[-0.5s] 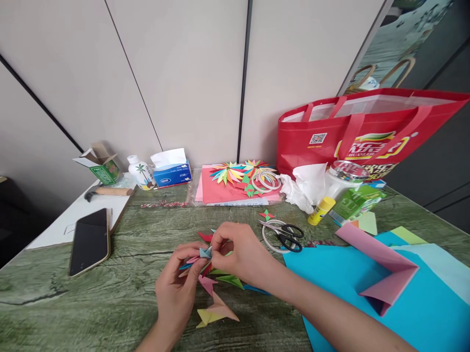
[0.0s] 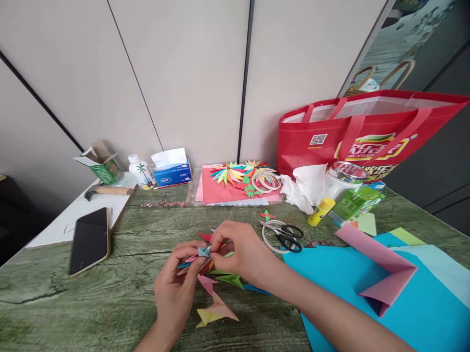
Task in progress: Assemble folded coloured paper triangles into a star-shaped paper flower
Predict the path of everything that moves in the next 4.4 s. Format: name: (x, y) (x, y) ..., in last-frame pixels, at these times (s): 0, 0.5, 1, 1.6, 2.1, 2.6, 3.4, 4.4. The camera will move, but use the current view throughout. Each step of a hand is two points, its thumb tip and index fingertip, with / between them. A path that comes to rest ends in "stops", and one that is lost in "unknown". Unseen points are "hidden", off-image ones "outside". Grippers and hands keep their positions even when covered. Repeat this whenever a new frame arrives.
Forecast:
multicoloured paper star flower: (201, 260) (201, 260) (208, 265) (204, 260) (183, 236) (202, 252) (203, 256) (207, 259)
light green paper triangle: hidden hidden (237, 278) (237, 278) (237, 278) (236, 275) (225, 233) (212, 222)
white tape backing strip: hidden hidden (216, 239) (215, 252) (243, 311) stops
left hand: (202, 258)/(200, 256) (203, 259)/(201, 257) (205, 255)/(201, 258) (194, 247)/(193, 245) (175, 233)/(176, 230) (194, 240)/(189, 243) (195, 240)/(193, 244) (206, 250)/(204, 245)
right hand: (217, 258)/(214, 257) (217, 254)/(216, 259) (224, 253)/(224, 258) (228, 252)/(226, 258) (238, 271)/(237, 267) (245, 286)/(234, 277) (236, 234)/(235, 227) (217, 226)/(219, 221)

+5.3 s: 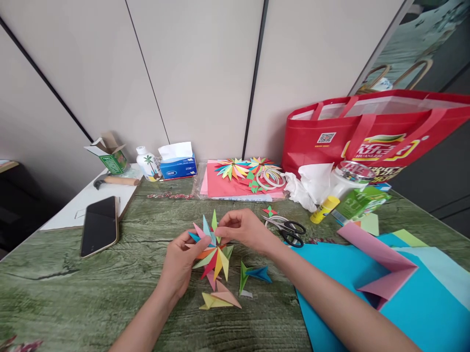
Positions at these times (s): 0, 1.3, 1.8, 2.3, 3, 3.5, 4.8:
multicoloured paper star flower: (214, 247) (214, 247) (213, 247) (212, 248) (210, 250) (211, 252) (212, 237)
light green paper triangle: (214, 223) (213, 225) (213, 226) (213, 228) (211, 228) (213, 231) (226, 219)
right hand: (213, 232)/(222, 232) (214, 241)/(220, 235) (214, 243)/(220, 238) (213, 246)/(219, 240) (211, 249)/(217, 239) (209, 249)/(216, 242) (212, 240)/(219, 238)

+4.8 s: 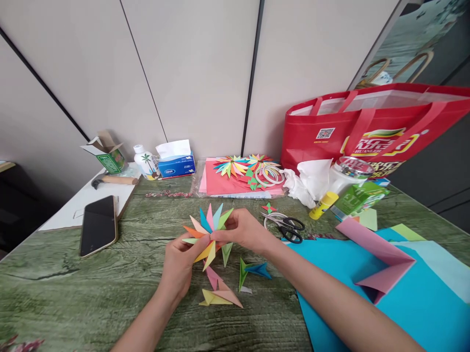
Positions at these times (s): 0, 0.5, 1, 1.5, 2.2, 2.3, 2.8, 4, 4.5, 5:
multicoloured paper star flower: (210, 236) (204, 231) (196, 224) (191, 223) (193, 222) (194, 222) (193, 221) (187, 224) stops
light green paper triangle: (225, 218) (214, 211) (203, 204) (198, 204) (201, 204) (201, 204) (200, 203) (192, 207) (194, 204) (196, 205)
peach paper triangle: (228, 295) (228, 295) (232, 274) (235, 258) (217, 261) stops
yellow paper triangle: (211, 298) (211, 298) (210, 293) (220, 266) (211, 272) stops
pink paper triangle: (214, 278) (214, 278) (206, 266) (197, 265) stops
blue paper triangle: (259, 270) (259, 270) (259, 270) (259, 270) (259, 270) (259, 270) (259, 270) (225, 239) (227, 238) (229, 253)
golden yellow paper triangle: hidden hidden (244, 228) (240, 231) (236, 233) (226, 239) stops
pale green paper triangle: (226, 252) (226, 252) (226, 252) (224, 247) (207, 247) stops
left hand: (210, 239)/(210, 236) (203, 234)/(202, 230) (194, 229)/(192, 224) (187, 224)/(191, 226) (191, 225)/(193, 227) (191, 225)/(194, 227) (190, 225)/(192, 227) (182, 227)/(186, 228) stops
right hand: (210, 240)/(217, 237) (213, 241)/(214, 222) (217, 285)/(216, 282) (232, 240)/(228, 241) (248, 235)/(228, 223) (245, 238)/(223, 229) (269, 245)/(258, 231) (242, 242)/(239, 244) (237, 232)/(231, 228) (233, 226)/(222, 220)

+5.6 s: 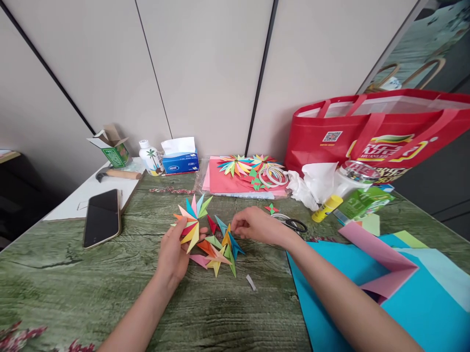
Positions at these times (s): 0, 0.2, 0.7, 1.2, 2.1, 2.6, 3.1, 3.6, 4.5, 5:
multicoloured paper star flower: (194, 221) (197, 222) (196, 221) (197, 220) (193, 218) (201, 222) (205, 225) stops
light green paper triangle: (206, 204) (208, 205) (207, 204) (206, 204) (202, 200) (211, 205) (216, 207) (220, 208) (220, 206) (217, 204)
peach paper triangle: (219, 257) (219, 257) (222, 241) (226, 226) (220, 247) stops
white tape backing strip: (251, 283) (251, 283) (251, 283) (251, 283) (262, 335) hidden hidden hidden hidden hidden
left hand: (188, 220)/(191, 222) (190, 221)/(192, 222) (189, 221)/(191, 223) (190, 221)/(194, 222) (180, 217)/(187, 219) (188, 218)/(195, 223) (191, 218)/(202, 225) (193, 220)/(199, 229) stops
right hand: (241, 232)/(233, 235) (233, 251)/(225, 250) (232, 243)/(234, 244) (239, 228)/(236, 228) (255, 332)/(246, 333) (223, 283)/(213, 278) (218, 267)/(213, 266) (223, 259)/(217, 262) (227, 243)/(224, 247) (230, 238)/(225, 242)

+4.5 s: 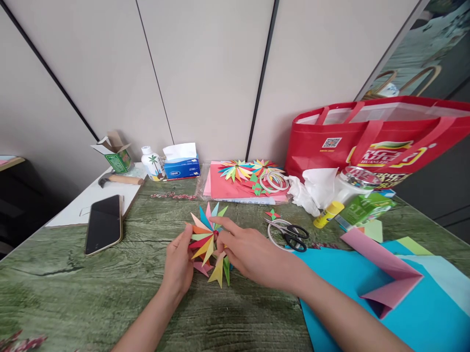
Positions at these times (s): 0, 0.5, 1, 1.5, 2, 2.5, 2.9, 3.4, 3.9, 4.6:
multicoloured paper star flower: (210, 232) (208, 232) (191, 226) (190, 228) (183, 228) (184, 230) (186, 229) (187, 232) (185, 226) (184, 224)
light green paper triangle: (222, 212) (219, 211) (200, 208) (199, 209) (192, 211) (192, 213) (195, 212) (197, 219) (194, 215) (194, 215)
black-handled scissors: (290, 234) (290, 234) (290, 234) (290, 234) (290, 234) (292, 240) (284, 235) (337, 283) (283, 251) (258, 268)
white tape roll: (280, 234) (280, 234) (280, 234) (280, 234) (280, 234) (280, 234) (283, 241) (281, 240) (278, 236) (225, 238)
white tape backing strip: (252, 241) (252, 241) (252, 241) (252, 241) (252, 241) (252, 241) (252, 241) outside hidden hidden
left hand: (195, 226)/(203, 234) (193, 226)/(200, 233) (178, 224)/(185, 224) (179, 225)/(186, 226) (176, 227)/(180, 227) (177, 228)/(180, 228) (180, 228)/(178, 231) (183, 231)/(181, 230) (186, 232)/(170, 219) (215, 245)/(213, 231)
right hand: (229, 250)/(226, 254) (232, 245)/(227, 249) (236, 242)/(231, 246) (238, 244)/(226, 240) (292, 227)/(286, 220) (280, 224)/(280, 222) (266, 236)/(269, 232) (307, 288)/(295, 277) (276, 243)/(271, 235) (234, 256)/(235, 252)

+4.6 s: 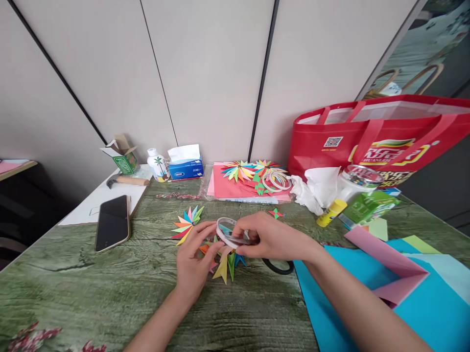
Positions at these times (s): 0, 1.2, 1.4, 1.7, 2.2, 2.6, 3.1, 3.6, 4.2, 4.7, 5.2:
black-handled scissors: (261, 250) (244, 229) (245, 228) (250, 216) (244, 201) (229, 225) (229, 222) (238, 224) (224, 234) (212, 261) (210, 270)
white tape roll: (230, 233) (209, 228) (209, 224) (208, 224) (208, 223) (208, 223) (212, 223) (216, 222) (221, 221) (214, 220) (213, 220)
left hand: (220, 240)/(218, 227) (211, 233)/(198, 226) (208, 231)/(197, 226) (207, 231)/(197, 228) (206, 231)/(199, 226) (207, 235)/(203, 229) (213, 237)/(212, 231) (214, 237)/(211, 224) (217, 236)/(188, 211) (218, 236)/(195, 209) (209, 227)/(196, 210)
right hand: (238, 250)/(240, 247) (237, 208)/(236, 214) (233, 214)/(227, 214) (246, 198)/(237, 198) (243, 217)/(234, 192) (239, 231)/(222, 213) (236, 224)/(226, 216) (245, 222)/(239, 221) (234, 232)/(219, 229) (219, 251)/(209, 254) (214, 259)/(210, 261)

